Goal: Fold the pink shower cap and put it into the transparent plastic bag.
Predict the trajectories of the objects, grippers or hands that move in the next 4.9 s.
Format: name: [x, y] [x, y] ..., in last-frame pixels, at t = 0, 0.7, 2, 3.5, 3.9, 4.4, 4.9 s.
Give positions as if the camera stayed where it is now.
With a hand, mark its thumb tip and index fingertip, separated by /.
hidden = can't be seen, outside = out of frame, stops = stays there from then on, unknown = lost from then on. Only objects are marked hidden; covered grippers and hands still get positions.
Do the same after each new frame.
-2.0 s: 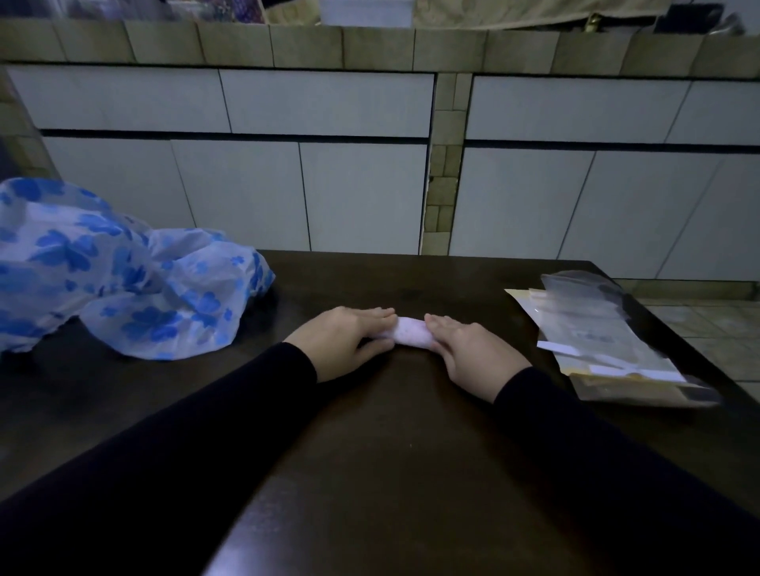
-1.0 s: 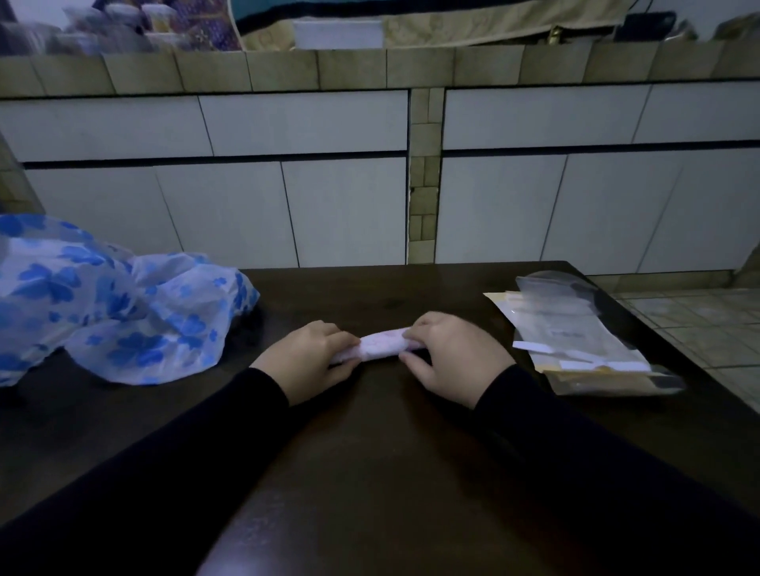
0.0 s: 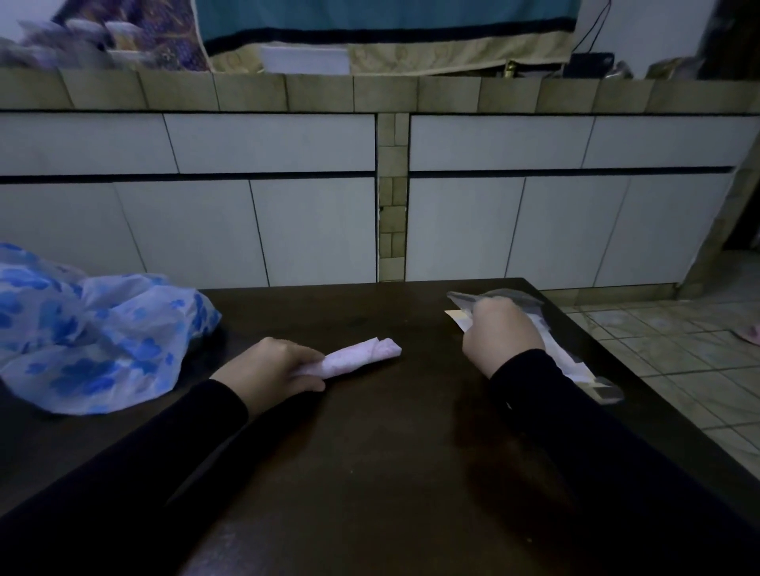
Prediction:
pink shower cap: [347, 359] [288, 338] [292, 362] [317, 366] [316, 365] [317, 365] [325, 358]
transparent plastic bag: [517, 318] [400, 359] [403, 343] [376, 353] [378, 356] [376, 358] [358, 355]
left hand: [327, 372]/[330, 355] [269, 351]/[268, 345] [256, 393]/[268, 367] [296, 377]/[308, 361] [276, 349]/[280, 331] [274, 346]/[268, 353] [279, 347]/[273, 343]
right hand: [480, 325]/[482, 323] [360, 369]/[361, 361] [344, 368]/[346, 367] [331, 363]/[323, 328] [336, 367]/[329, 338] [326, 369]/[324, 339] [336, 361]/[329, 325]

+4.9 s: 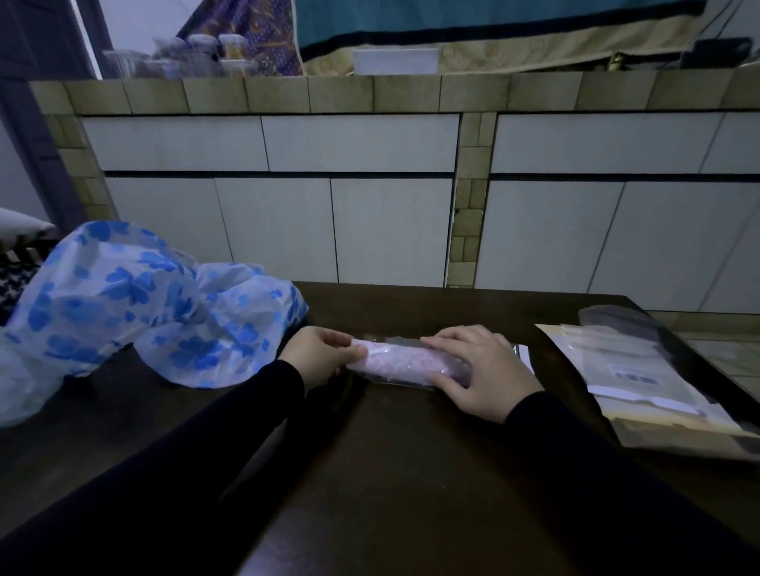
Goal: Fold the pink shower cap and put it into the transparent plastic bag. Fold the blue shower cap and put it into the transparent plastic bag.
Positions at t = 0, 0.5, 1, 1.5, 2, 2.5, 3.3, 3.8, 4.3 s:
pink shower cap: [411, 362] [425, 366] [431, 367] [429, 371] [420, 356] [392, 317] hidden hidden hidden
transparent plastic bag: [446, 363] [437, 366] [438, 370] [438, 373] [416, 360] [386, 324] [329, 306] stops
blue floral shower cap: [223, 325] [223, 325] [223, 325] [223, 325] [223, 325] [221, 317] [253, 302] [307, 361] [344, 400]
left hand: [366, 346]/[359, 341] [377, 333]/[377, 348] [381, 327]/[386, 349] [386, 332]/[388, 352] [275, 355]/[259, 306] [260, 334]/[260, 341] [211, 242]/[212, 258] [247, 280]/[249, 294] [269, 304]/[277, 303]
right hand: [424, 367]/[417, 329] [416, 369]/[410, 335] [412, 371]/[407, 339] [411, 373]/[404, 341] [371, 359]/[386, 342] [376, 335]/[373, 315] [327, 271]/[342, 237] [366, 298]/[356, 304] [386, 320]/[378, 339]

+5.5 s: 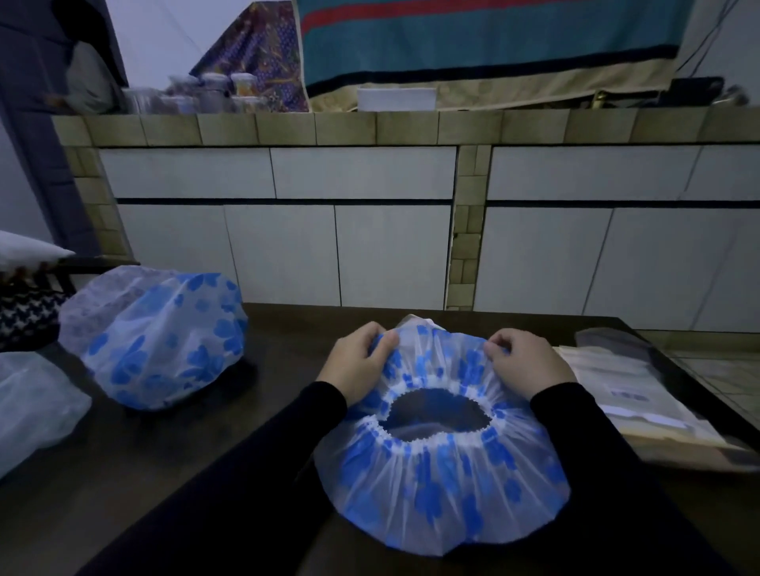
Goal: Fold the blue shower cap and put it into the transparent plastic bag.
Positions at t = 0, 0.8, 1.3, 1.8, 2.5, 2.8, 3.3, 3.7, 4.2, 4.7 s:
blue floral shower cap: [439, 433] [400, 421] [395, 417] [404, 423] [432, 446] [437, 443] [418, 435] [417, 435] [423, 436] [421, 430]
left hand: [394, 333]/[384, 354] [350, 326]/[340, 339] [408, 385]/[372, 355] [438, 442]/[394, 368] [410, 403]/[393, 355] [404, 405]/[375, 366] [403, 430]/[382, 376] [399, 452]/[391, 383] [382, 459]/[385, 421] [354, 495]/[368, 436]
right hand: [485, 340]/[484, 353] [460, 360]/[458, 360] [425, 373]/[425, 365] [431, 396]/[439, 362] [399, 378]/[399, 348] [393, 396]/[400, 358] [416, 419]/[432, 379] [435, 451]/[434, 393] [457, 494]/[447, 451] [484, 469]/[489, 478]

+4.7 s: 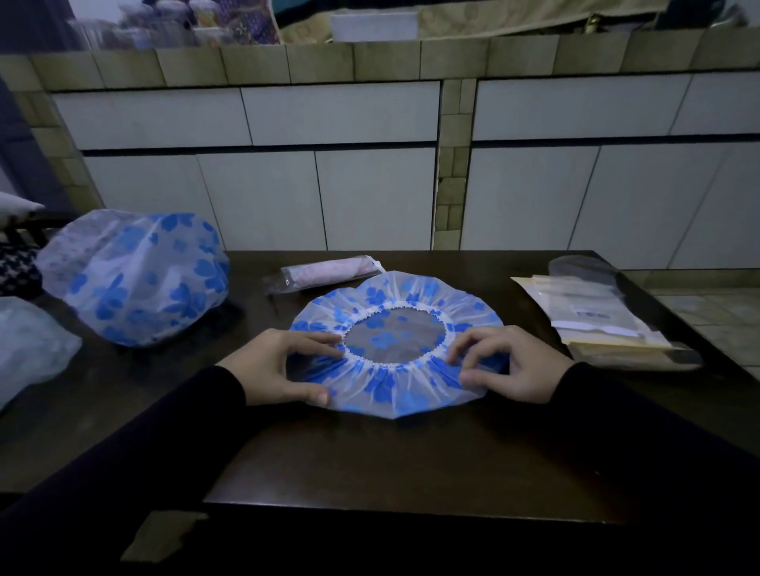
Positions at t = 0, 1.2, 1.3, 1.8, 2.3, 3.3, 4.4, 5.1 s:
blue floral shower cap: [395, 344] [387, 324] [388, 324] [389, 329] [387, 325] [384, 328] stops
left hand: [335, 402]/[349, 356] [334, 313]/[312, 331] [335, 315]/[319, 330] [335, 323]/[314, 330] [326, 304]/[318, 284] [366, 330]/[371, 303] [361, 338]/[369, 302] [342, 326]/[351, 303]
right hand: [455, 378]/[459, 384] [451, 308]/[451, 317] [451, 309]/[449, 313] [449, 316]/[458, 321] [445, 315]/[455, 318] [402, 325]/[394, 304] [404, 301]/[404, 279] [418, 329]/[398, 314]

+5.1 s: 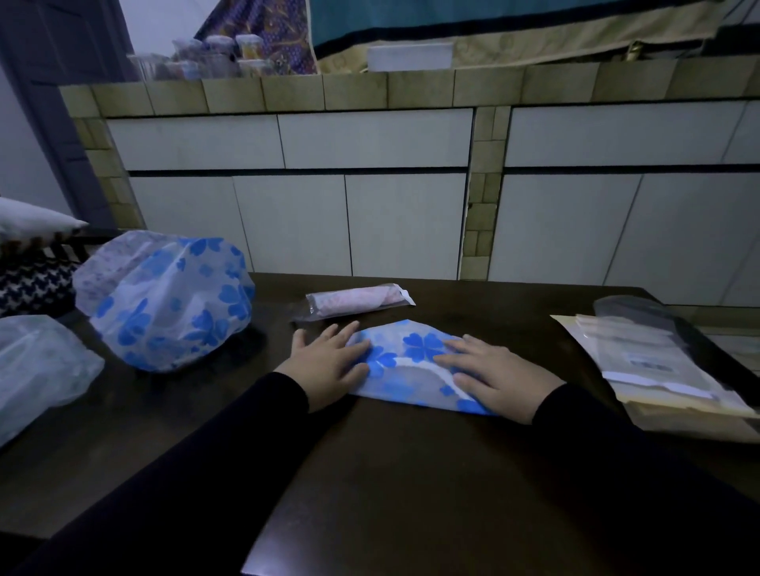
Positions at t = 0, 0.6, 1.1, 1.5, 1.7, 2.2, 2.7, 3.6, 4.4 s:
blue floral shower cap: [407, 368] [437, 381] [437, 376] [459, 379] [465, 372] [460, 364] [461, 359] [460, 354] [451, 346]
left hand: [367, 362]/[377, 337] [417, 366]/[422, 335] [401, 371]/[390, 336] [430, 385]/[426, 366] [402, 398]/[441, 405] [413, 422]/[432, 394] [419, 382]/[410, 391] [423, 403]/[425, 380] [415, 365]/[422, 366]
right hand: [449, 371]/[427, 352] [442, 389]/[425, 360] [471, 385]/[442, 372] [479, 417]/[473, 395] [466, 425]/[454, 409] [473, 412]/[475, 410] [469, 404]/[479, 413] [459, 403]/[459, 396] [461, 360]/[482, 366]

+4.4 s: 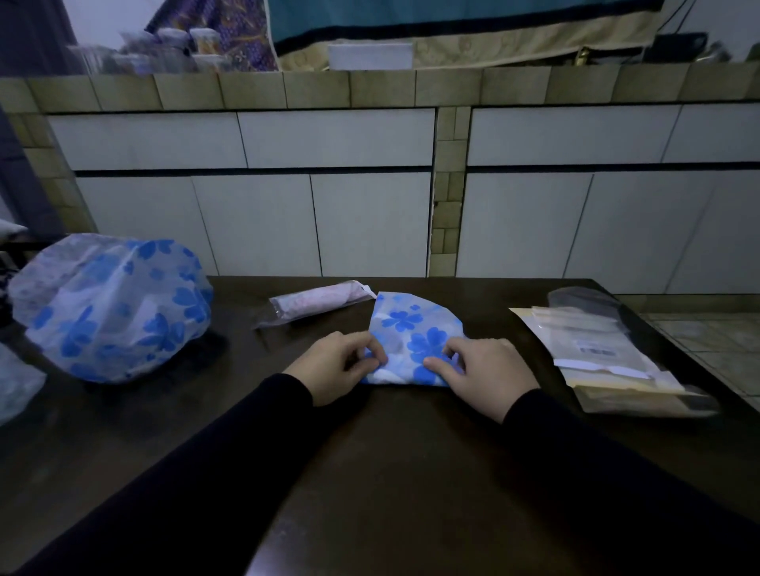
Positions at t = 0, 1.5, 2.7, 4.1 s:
left hand: [378, 362]/[384, 363] [379, 352]/[375, 359] [384, 378]/[384, 369] [371, 349]/[372, 347]
right hand: [423, 355]/[443, 359] [431, 356]/[432, 353] [429, 378]/[422, 354] [428, 345]/[414, 322]

